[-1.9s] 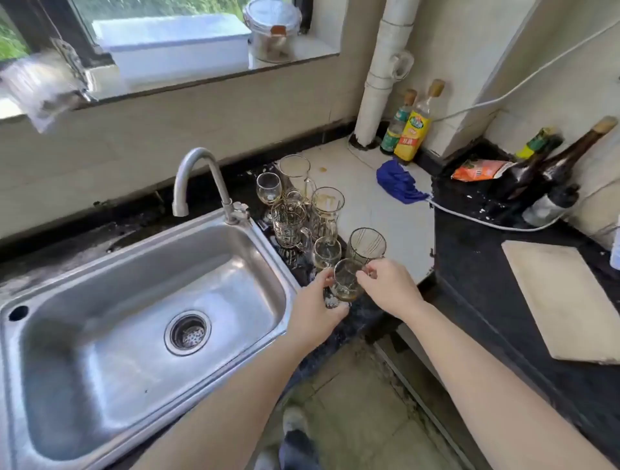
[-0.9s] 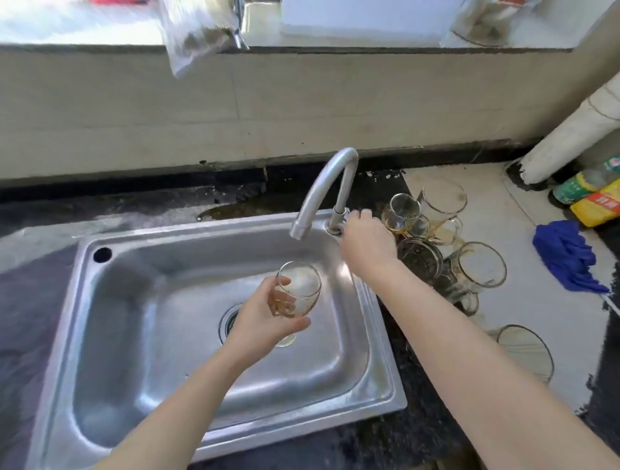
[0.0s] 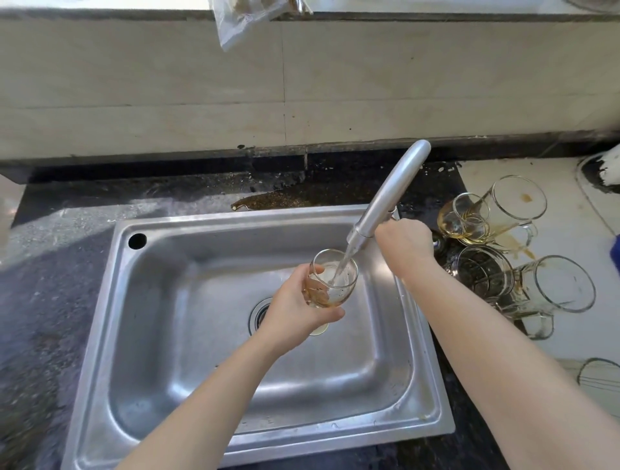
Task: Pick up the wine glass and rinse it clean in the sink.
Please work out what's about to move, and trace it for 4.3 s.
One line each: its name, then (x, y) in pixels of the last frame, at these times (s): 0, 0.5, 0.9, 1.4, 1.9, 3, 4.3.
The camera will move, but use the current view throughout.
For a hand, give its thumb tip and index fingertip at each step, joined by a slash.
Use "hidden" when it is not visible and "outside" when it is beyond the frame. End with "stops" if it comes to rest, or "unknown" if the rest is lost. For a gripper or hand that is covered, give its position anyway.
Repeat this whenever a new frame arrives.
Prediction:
clear wine glass: (328, 287) (319, 296) (308, 303) (320, 297) (311, 287) (345, 283) (310, 273)
left hand: (343, 313)/(328, 273) (338, 319)/(326, 283) (318, 306)/(328, 303) (303, 261)/(331, 298) (311, 249)/(322, 282) (348, 248)/(353, 246) (260, 287)/(286, 297)
right hand: (404, 239)/(389, 233) (355, 243)/(361, 269) (323, 256)/(321, 284) (340, 236)/(346, 266) (311, 238)/(330, 254) (350, 268)/(347, 282) (311, 240)/(314, 236)

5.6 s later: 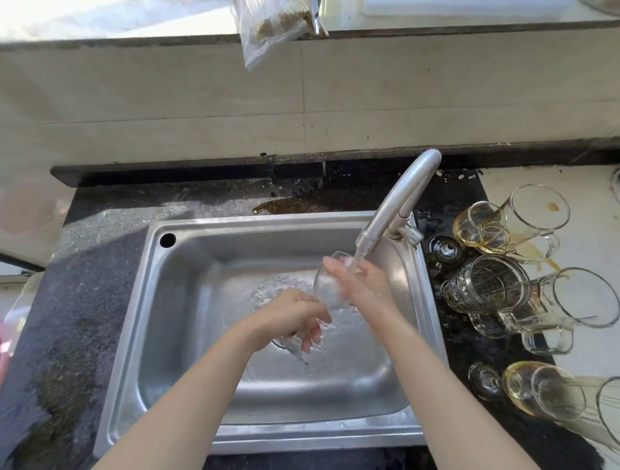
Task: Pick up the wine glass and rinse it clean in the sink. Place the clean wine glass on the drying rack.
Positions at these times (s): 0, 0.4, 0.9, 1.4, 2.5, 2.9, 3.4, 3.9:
clear wine glass: (325, 296) (324, 294) (326, 308) (353, 297) (323, 295) (325, 305) (344, 315) (381, 367)
left hand: (331, 314)/(328, 324) (333, 324)/(334, 316) (332, 335)/(334, 339) (370, 277)/(366, 294) (337, 274)/(335, 287) (322, 270)/(318, 296) (312, 268)/(317, 287) (305, 352)/(309, 322)
right hand: (324, 260)/(329, 264) (306, 283)/(336, 248) (309, 297)/(331, 267) (365, 272)/(354, 288) (415, 239)/(407, 224) (314, 322)/(313, 305) (334, 322)/(331, 320) (372, 354)/(365, 355)

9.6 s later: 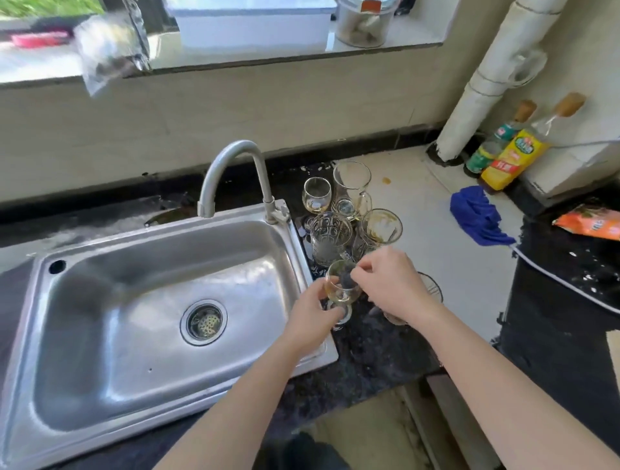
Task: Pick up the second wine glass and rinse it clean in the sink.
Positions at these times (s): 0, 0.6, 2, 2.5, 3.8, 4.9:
small clear wine glass: (341, 289) (241, 266) (230, 280) (225, 296) (234, 271) (223, 263)
left hand: (343, 310)/(343, 283) (238, 276)/(229, 263) (228, 288)/(225, 270) (229, 300)/(228, 291) (195, 237)/(211, 250) (203, 275)/(195, 279)
right hand: (358, 269)/(366, 287) (277, 213)/(282, 200) (224, 251)/(227, 262) (217, 260)/(224, 264) (237, 241)/(236, 251) (188, 242)/(215, 240)

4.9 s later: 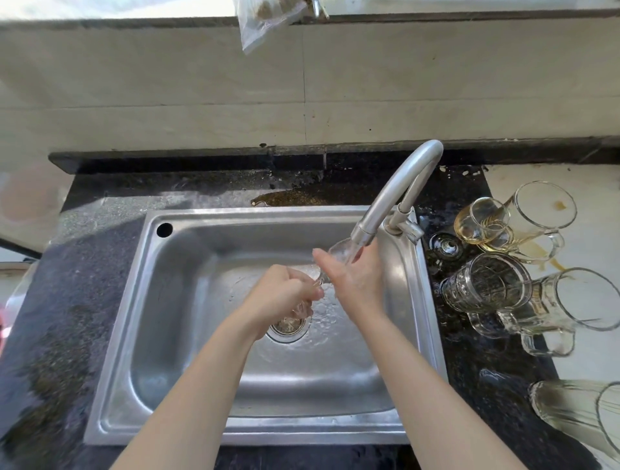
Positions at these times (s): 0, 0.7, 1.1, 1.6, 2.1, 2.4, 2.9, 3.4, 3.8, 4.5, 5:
small clear wine glass: (331, 268) (315, 285) (327, 287) (331, 297) (340, 277) (345, 269) (342, 279) (338, 303) (345, 310) (364, 354) outside
left hand: (323, 295)/(317, 302) (317, 310)/(316, 317) (334, 317)/(339, 314) (345, 314)/(344, 322) (352, 280)/(350, 274) (358, 266)/(360, 265) (349, 274)/(347, 283) (339, 279)/(338, 299) (345, 278)/(347, 296) (300, 323)/(311, 305) (417, 426)/(420, 393)
right hand: (313, 250)/(339, 249) (297, 264)/(326, 268) (307, 283)/(324, 247) (307, 274)/(324, 257) (388, 245)/(388, 248) (412, 245)/(413, 228) (422, 226)/(415, 216) (340, 317)/(330, 274) (327, 315)/(322, 301) (351, 333)/(348, 326) outside

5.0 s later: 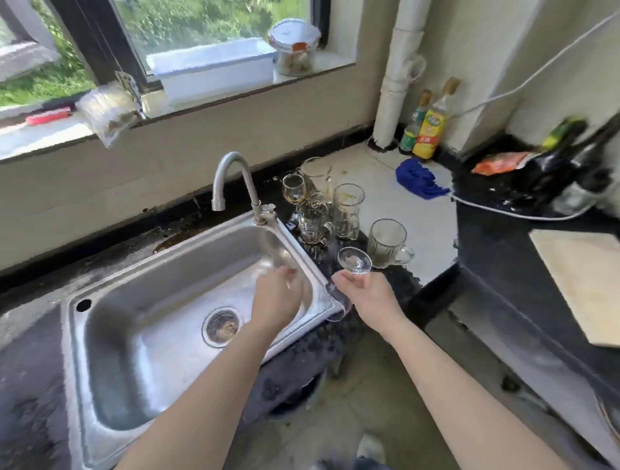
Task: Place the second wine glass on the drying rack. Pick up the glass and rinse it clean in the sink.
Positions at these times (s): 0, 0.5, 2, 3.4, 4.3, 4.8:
small clear wine glass: (346, 281) outside outside outside hidden hidden
left hand: (295, 277)/(296, 270) outside/(615, 354) outside outside (471, 340)/(460, 326) (395, 270)/(392, 233)
right hand: (334, 275)/(333, 282) outside outside outside (524, 344)/(515, 333) (417, 238)/(417, 239)

